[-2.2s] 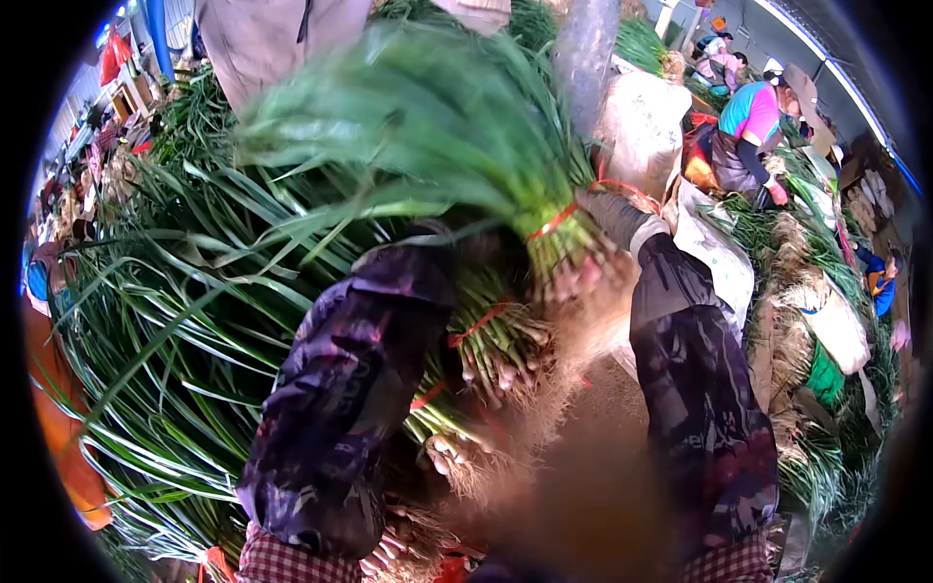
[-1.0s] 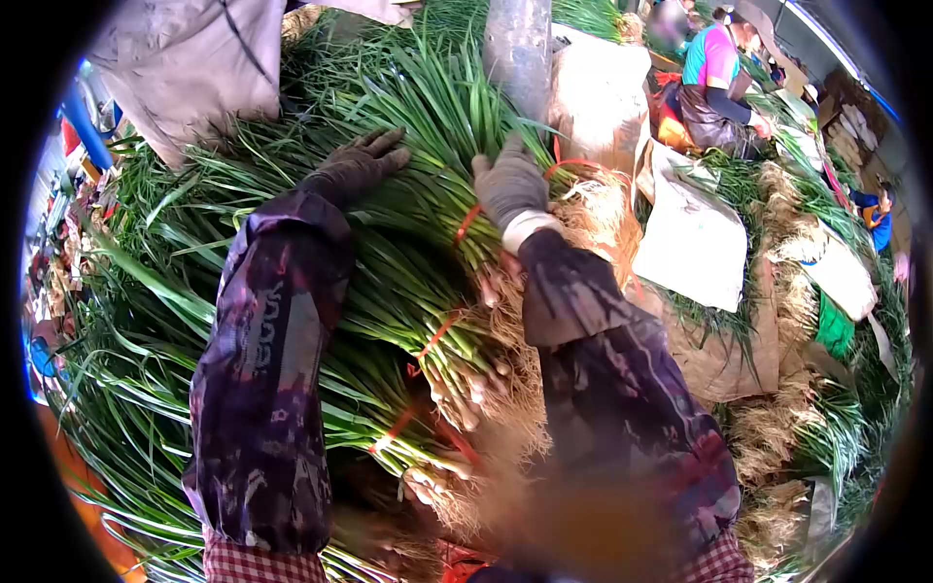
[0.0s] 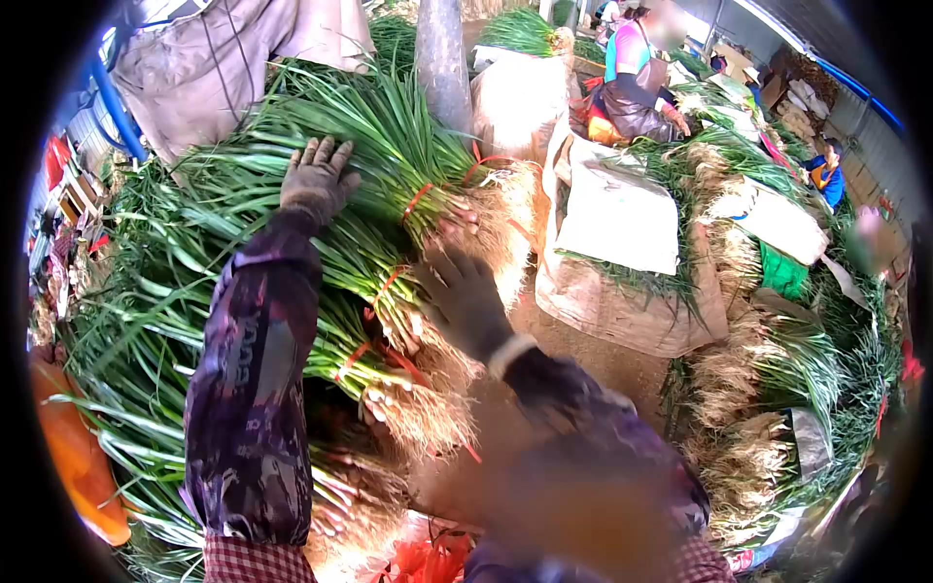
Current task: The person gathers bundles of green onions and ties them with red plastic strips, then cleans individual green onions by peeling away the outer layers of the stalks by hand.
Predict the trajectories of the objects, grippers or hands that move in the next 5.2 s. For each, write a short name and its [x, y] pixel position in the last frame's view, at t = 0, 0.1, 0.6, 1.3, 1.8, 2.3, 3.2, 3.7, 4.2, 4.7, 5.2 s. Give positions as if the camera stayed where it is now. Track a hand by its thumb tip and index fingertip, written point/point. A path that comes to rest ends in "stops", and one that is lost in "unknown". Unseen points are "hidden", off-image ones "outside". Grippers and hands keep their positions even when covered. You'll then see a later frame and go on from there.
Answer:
bunch of red plastic strips: [426, 558] [426, 558] [443, 582] outside outside [574, 582] outside stops
single red plastic strip: hidden hidden hidden hidden hidden [655, 551] [777, 498] [629, 483] [606, 463] [617, 482] [617, 482]
left hand: [355, 180]/[347, 143] [364, 212]/[354, 167] [446, 582]/[447, 572] outside outside outside/[619, 581] [737, 574]/[734, 569] [530, 437]/[521, 431] [495, 455]/[487, 443] [494, 522]/[491, 504] [468, 561]/[462, 546]
right hand: [427, 305]/[420, 268] [475, 369]/[464, 343] [689, 536]/[690, 527] outside outside/[710, 571] [708, 572]/[703, 558] unknown

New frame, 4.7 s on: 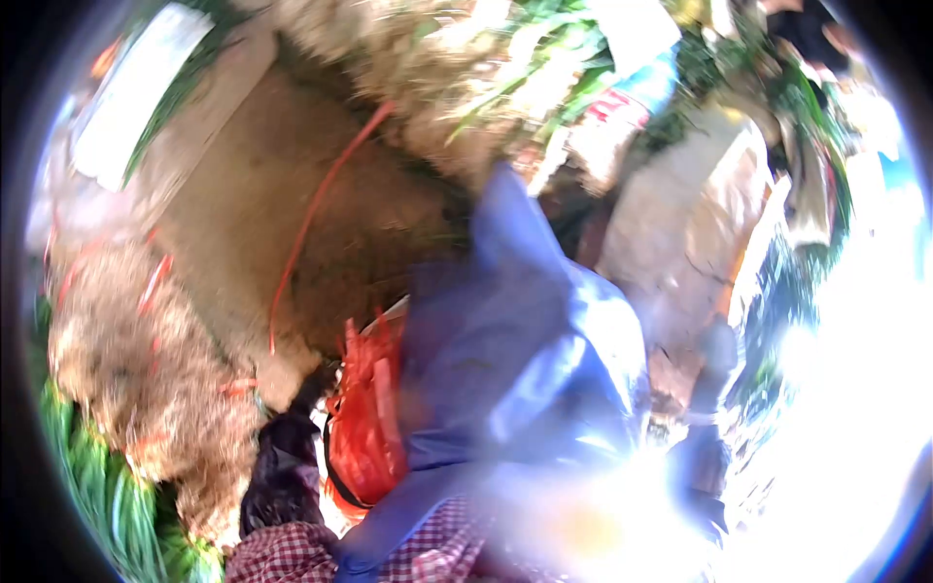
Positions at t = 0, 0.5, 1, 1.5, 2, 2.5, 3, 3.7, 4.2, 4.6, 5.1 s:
loose bunch of green onions: hidden hidden hidden hidden [740, 414] [709, 446] [692, 450] [680, 429] [694, 446] [664, 463] [692, 425]
left hand: [324, 369]/[311, 357] [346, 425]/[334, 416] [332, 416]/[321, 409] [367, 308]/[358, 298] [542, 351]/[538, 320] [694, 453]/[688, 457] [679, 458]/[672, 459] [669, 433]/[654, 450] [684, 452]/[662, 472] [675, 476]/[647, 486] [680, 462]/[669, 456]
right hand: [718, 330]/[710, 319] [581, 431]/[576, 430] [553, 429]/[548, 429] [589, 449]/[588, 446] [724, 422]/[723, 425] [687, 485]/[683, 470] [688, 468]/[683, 463] [693, 465]/[690, 463] [678, 458]/[702, 446] [648, 454]/[641, 457] [710, 433]/[711, 426]

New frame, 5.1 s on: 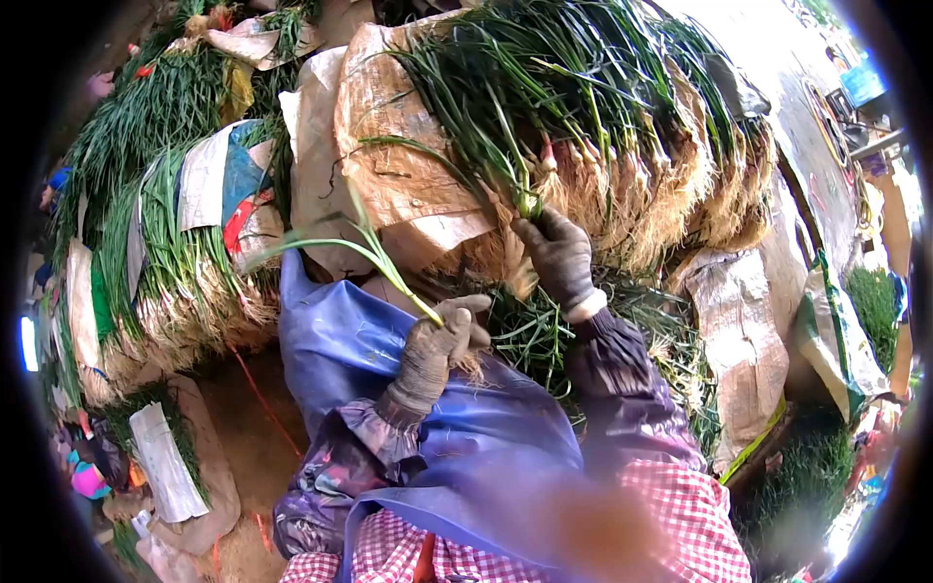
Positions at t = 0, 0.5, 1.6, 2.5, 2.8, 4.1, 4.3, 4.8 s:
loose bunch of green onions: [401, 284] [449, 292] [471, 300] [455, 338] [460, 335] [449, 265] [446, 264] [445, 276]
left hand: [457, 311]/[480, 308] [499, 317]/[500, 332] [516, 337]/[516, 350] [455, 400]/[470, 419] [460, 393]/[477, 410] [497, 289]/[506, 306] [479, 285]/[495, 306] [465, 297]/[484, 315]
right hand: [516, 223]/[518, 214] [512, 261]/[522, 270] [545, 270]/[547, 272] [605, 255]/[604, 242] [507, 307]/[502, 297] [490, 234]/[497, 204] [546, 235]/[546, 240] [573, 372]/[584, 353]

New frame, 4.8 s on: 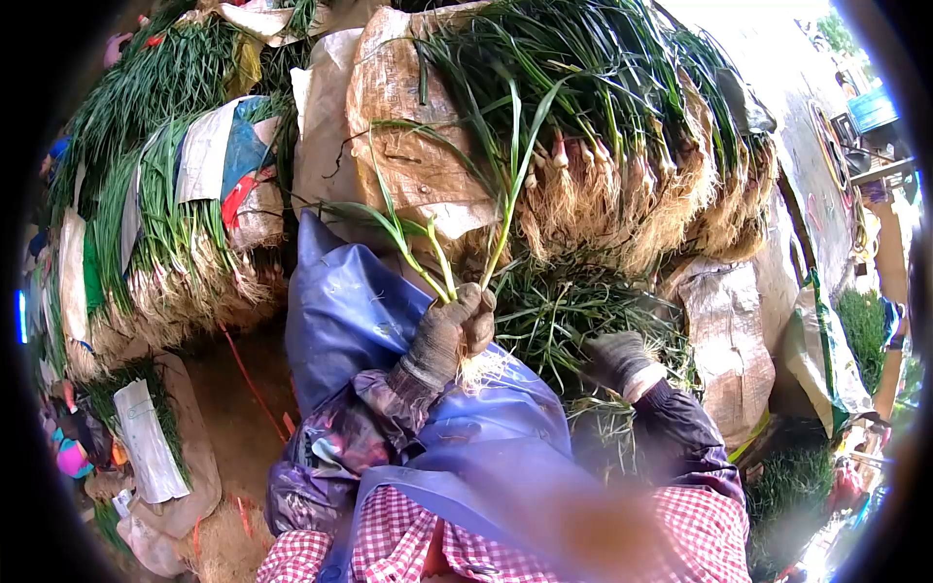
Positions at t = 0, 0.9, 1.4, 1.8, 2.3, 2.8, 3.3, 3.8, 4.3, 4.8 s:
loose bunch of green onions: [452, 262] [368, 233] [424, 253] [434, 257] [413, 251] [412, 218] [418, 228] [437, 253] [449, 258] [406, 277]
left hand: [471, 285]/[489, 304] [421, 259]/[451, 250] [467, 270]/[482, 286] [472, 287]/[479, 300] [440, 273]/[454, 288] [462, 230]/[475, 237] [470, 249]/[469, 260] [485, 279]/[489, 292] [505, 300]/[505, 310] [434, 349]/[451, 352]
right hand: [569, 368]/[580, 350] [524, 253]/[535, 243] [529, 273]/[528, 270] [561, 217]/[559, 219] [491, 322]/[489, 329] [504, 211]/[514, 210] [484, 229]/[495, 230] [515, 227]/[518, 233] [469, 222]/[479, 222] [515, 302]/[517, 288]

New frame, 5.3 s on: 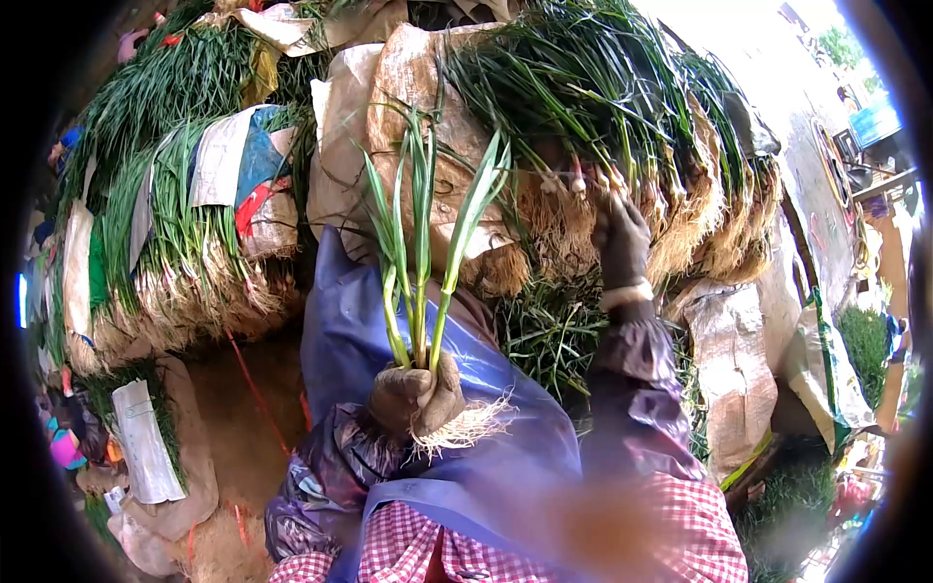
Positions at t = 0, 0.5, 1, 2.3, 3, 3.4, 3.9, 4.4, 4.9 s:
loose bunch of green onions: [420, 303] [437, 246] [453, 256] [456, 278] [432, 273] [383, 261] [425, 253] [436, 248] [454, 271]
left hand: [420, 378]/[449, 383] [477, 286]/[484, 296] [489, 271]/[500, 284] [484, 307]/[501, 324] [464, 304]/[481, 325] [420, 295]/[453, 295] [473, 274]/[474, 265] [472, 269]/[475, 270] [503, 312]/[499, 296]
right hand: [612, 197]/[604, 202] [558, 207]/[571, 200] [533, 252]/[538, 255] [544, 294]/[547, 290] [456, 240]/[449, 246] [521, 244]/[534, 231] [512, 275]/[522, 273] [504, 303]/[511, 287] [517, 262]/[525, 268]

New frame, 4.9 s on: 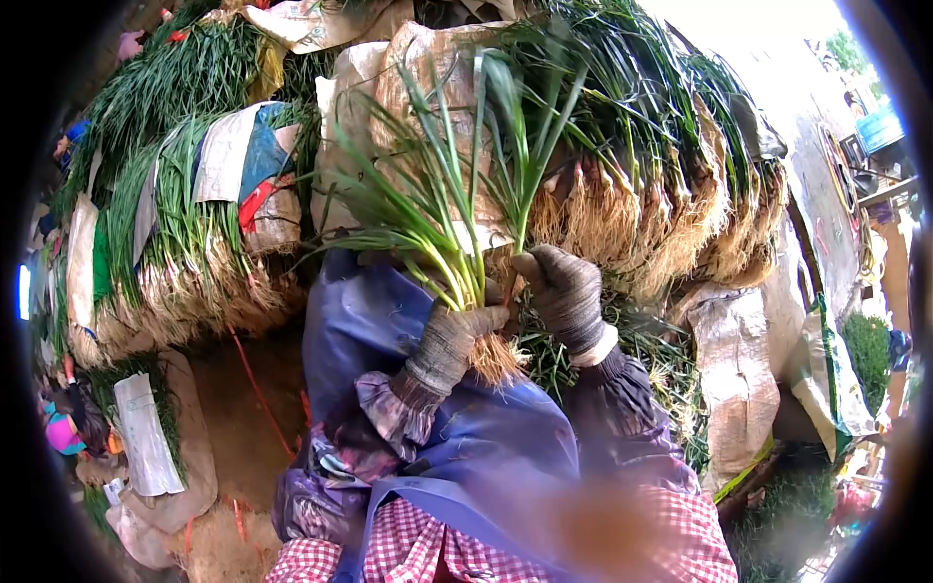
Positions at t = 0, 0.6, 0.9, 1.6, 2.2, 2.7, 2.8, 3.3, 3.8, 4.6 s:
loose bunch of green onions: [455, 270] [443, 277] [389, 247] [446, 262] [448, 272] [445, 266] [445, 263] [442, 265] [431, 270] [411, 264]
left hand: [503, 312]/[499, 295] [469, 310]/[483, 313] [403, 277]/[426, 265] [488, 302]/[502, 299] [500, 320]/[499, 312] [492, 315]/[499, 301] [492, 314]/[498, 303] [485, 294]/[492, 287] [462, 305]/[471, 296] [413, 317]/[457, 262]
right hand: [518, 262]/[526, 268] [508, 241]/[508, 261] [576, 354]/[584, 341] [539, 239]/[530, 240] [488, 272]/[502, 263] [587, 262]/[597, 255] [618, 183]/[628, 176] [544, 278]/[538, 278] [505, 305]/[520, 303] [537, 261]/[551, 257]

